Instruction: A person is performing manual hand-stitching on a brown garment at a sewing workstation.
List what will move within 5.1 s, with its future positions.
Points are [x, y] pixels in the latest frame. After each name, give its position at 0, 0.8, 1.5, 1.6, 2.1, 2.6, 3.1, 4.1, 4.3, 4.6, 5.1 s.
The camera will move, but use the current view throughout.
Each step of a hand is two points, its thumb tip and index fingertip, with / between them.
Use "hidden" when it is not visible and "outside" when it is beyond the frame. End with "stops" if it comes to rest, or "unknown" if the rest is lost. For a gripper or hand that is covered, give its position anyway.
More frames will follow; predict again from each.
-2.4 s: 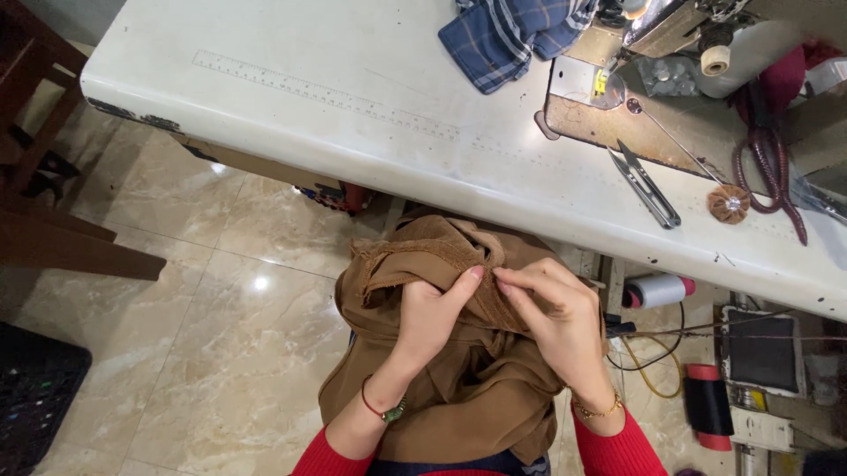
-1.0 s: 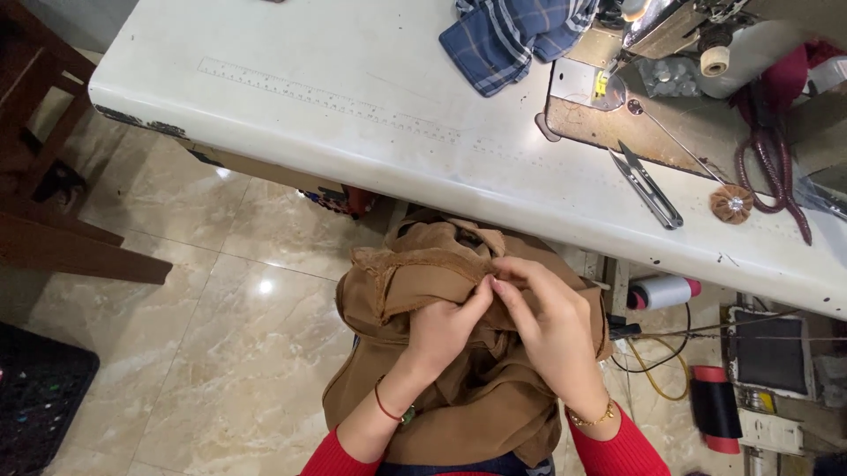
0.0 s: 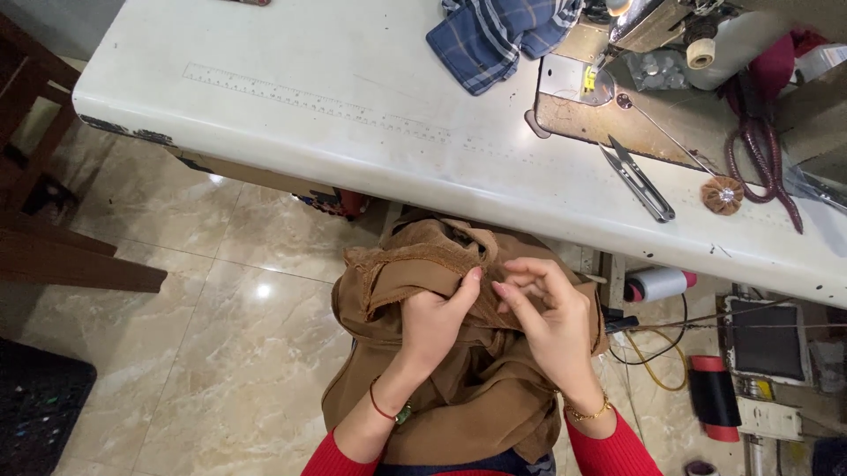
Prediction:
brown garment: [457, 341] [458, 341] [453, 341] [452, 341] [455, 341] [435, 347] stops
metal thread snips: [639, 181] [639, 181] [639, 181] [639, 181] [639, 181] [639, 181] hidden hidden [618, 151] [495, 258] [455, 288]
sewing needle with thread: [492, 279] [486, 275] [560, 245] [578, 241] [598, 227] [458, 285] [440, 327] [355, 315] [349, 286] [345, 241] [336, 220]
left hand: [480, 280]/[471, 273] [485, 281]/[475, 275] [477, 281]/[469, 282] [474, 279]/[468, 284] [461, 285]/[454, 279] [427, 335]/[416, 299] [437, 344]/[434, 320] [351, 319]/[358, 306] [344, 292]/[348, 276] [344, 245]/[352, 234] [347, 235]/[356, 225]
right hand: [501, 287]/[507, 263] [497, 280]/[505, 263] [571, 241]/[560, 243] [590, 244]/[578, 244] [605, 226]/[601, 225] [470, 284]/[467, 284] [448, 324]/[453, 330] unknown

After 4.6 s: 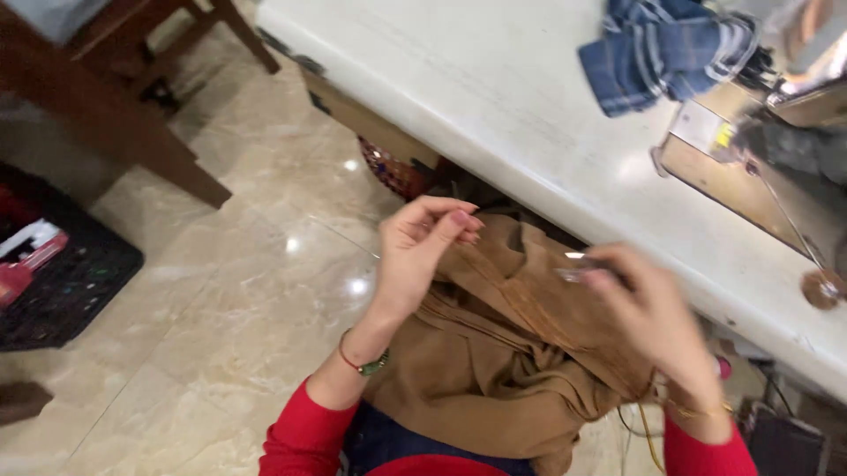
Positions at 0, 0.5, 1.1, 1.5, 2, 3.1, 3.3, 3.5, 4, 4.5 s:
metal thread snips: [590, 272] [551, 285] [542, 278] [542, 278] [664, 204] [689, 218] stops
sewing needle with thread: [462, 209] [466, 186] [464, 185] [467, 187] [455, 179] [499, 180] [491, 175] [497, 175] [522, 198] [557, 240]
left hand: [461, 212]/[470, 204] [472, 203]/[480, 197] [473, 201]/[481, 198] [476, 203]/[483, 198] [463, 197]/[470, 192] [509, 205]/[517, 195] [501, 201]/[511, 187] [504, 203]/[517, 190] [516, 221]/[529, 198] [547, 249]/[563, 238]
right hand: [589, 272]/[584, 256] [533, 293]/[548, 290] [523, 280]/[537, 281] [523, 280]/[542, 289] [659, 216]/[662, 200] [569, 286]/[573, 280] [564, 284]/[573, 275] [568, 278]/[572, 268] [583, 270]/[580, 266] [574, 256]/[580, 251]

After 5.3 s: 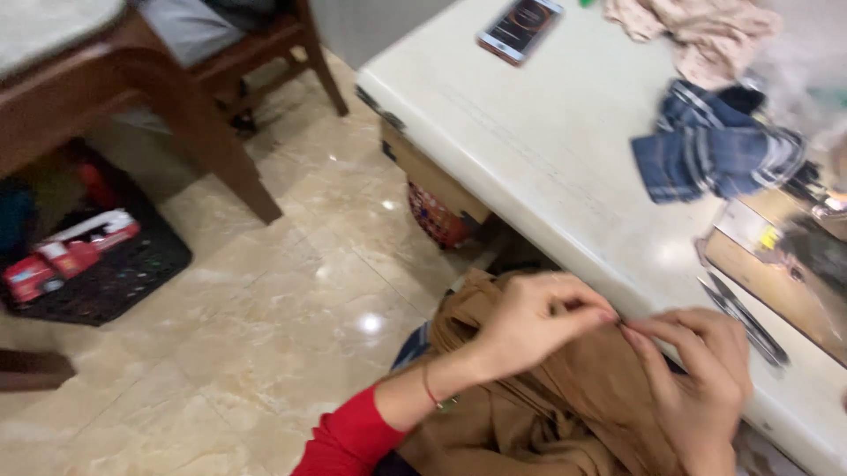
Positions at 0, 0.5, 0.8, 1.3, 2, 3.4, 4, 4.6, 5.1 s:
sewing needle with thread: [619, 320] [588, 283] [593, 278] [592, 279] [626, 306] [618, 292] [613, 282] [627, 290] [605, 263]
left hand: [607, 315]/[611, 315] [588, 286]/[590, 286] [598, 290]/[602, 293] [601, 295]/[605, 297] [623, 310]/[625, 312] [627, 310]/[630, 311] [623, 307]/[626, 308] [621, 310]/[620, 317] [605, 278]/[601, 288]
right hand: [628, 327]/[637, 322] [624, 304]/[636, 293] [615, 293]/[626, 292] [615, 295]/[619, 301] [645, 288]/[636, 280] [645, 291]/[641, 309] [642, 293]/[643, 310] [614, 328]/[630, 344] [668, 323]/[695, 338]

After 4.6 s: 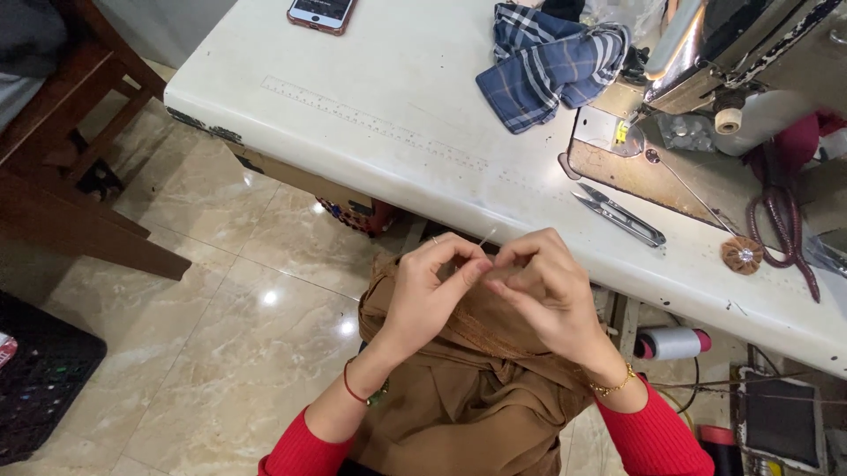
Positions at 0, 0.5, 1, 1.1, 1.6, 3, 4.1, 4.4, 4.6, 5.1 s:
metal thread snips: [622, 216] [622, 216] [622, 216] [622, 216] [623, 211] [614, 199] stops
sewing needle with thread: [486, 239] [456, 221] [497, 240] [524, 256] [537, 254] [507, 225] [499, 256] [486, 239] stops
left hand: [486, 261]/[487, 268] [460, 236]/[462, 247] [490, 246]/[502, 235] [520, 262]/[529, 250] [531, 263]/[540, 258] [508, 246]/[509, 243] [496, 269]/[497, 260] [479, 264]/[480, 254] stops
right hand: [487, 279]/[504, 290] [536, 255]/[560, 260] [525, 259]/[556, 248] [532, 259]/[561, 249] [604, 214]/[621, 197] [526, 248]/[528, 237] [539, 233]/[534, 226] [506, 238]/[506, 233] [506, 247]/[510, 237] [504, 235]/[511, 239]

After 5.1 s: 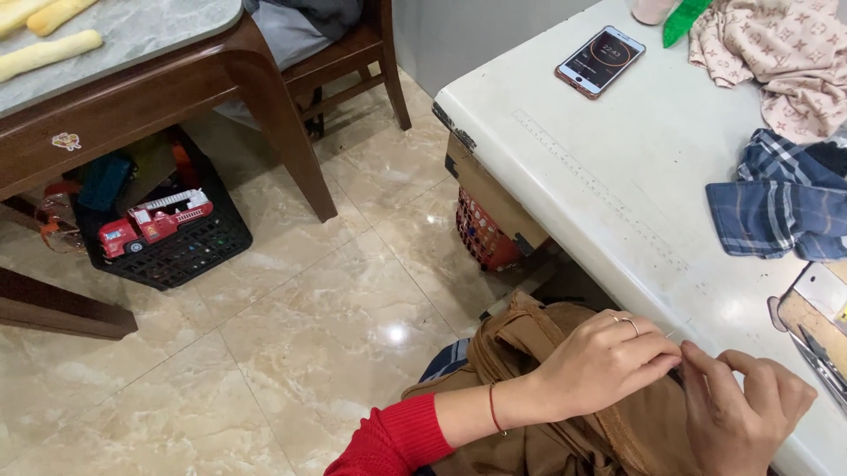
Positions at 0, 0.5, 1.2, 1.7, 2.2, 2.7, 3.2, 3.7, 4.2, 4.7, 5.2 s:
sewing needle with thread: [678, 336] [677, 330] [678, 330] [678, 328] [680, 328] [679, 327] [681, 321] [686, 341] [647, 308] [686, 334] [692, 354]
left hand: [676, 357]/[672, 352] [671, 352]/[667, 344] [672, 347]/[671, 342] [671, 344]/[667, 339] [672, 341]/[671, 334] [667, 341]/[674, 330] [678, 329]/[683, 327] [678, 337]/[682, 341] [640, 303]/[643, 308] [691, 342]/[696, 324] [686, 355]/[689, 356]
right hand: [684, 340]/[692, 348] [679, 331]/[689, 343] [683, 328]/[693, 343] [687, 327]/[694, 343] [683, 328]/[696, 340] [676, 328]/[690, 334] [689, 327]/[702, 338] [675, 356]/[694, 368] [715, 361]/[758, 365] [706, 355]/[750, 354] [739, 347]/[731, 331]

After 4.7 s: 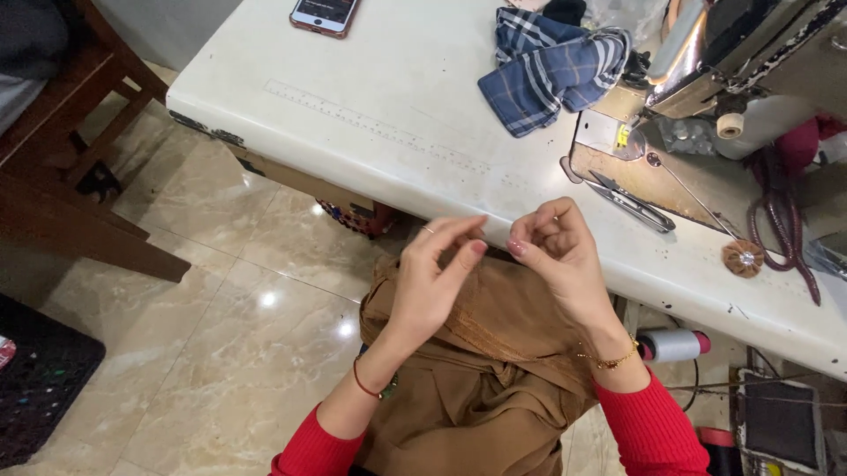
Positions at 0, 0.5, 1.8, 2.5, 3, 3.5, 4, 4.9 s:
metal thread snips: [631, 202] [631, 202] hidden [497, 248] [493, 247] [496, 245] [590, 183] [612, 202]
sewing needle with thread: [487, 233] [499, 247] [464, 233] [469, 230] [474, 231] [473, 230] [454, 212] [558, 211]
left hand: [484, 242]/[487, 221] [491, 253]/[494, 251] [456, 244]/[460, 231] [471, 242]/[477, 237] [473, 244]/[480, 239] [472, 243]/[480, 238] [452, 231]/[462, 226] [487, 253]/[499, 243]
right hand: [512, 240]/[541, 221] [531, 220]/[523, 208] unknown

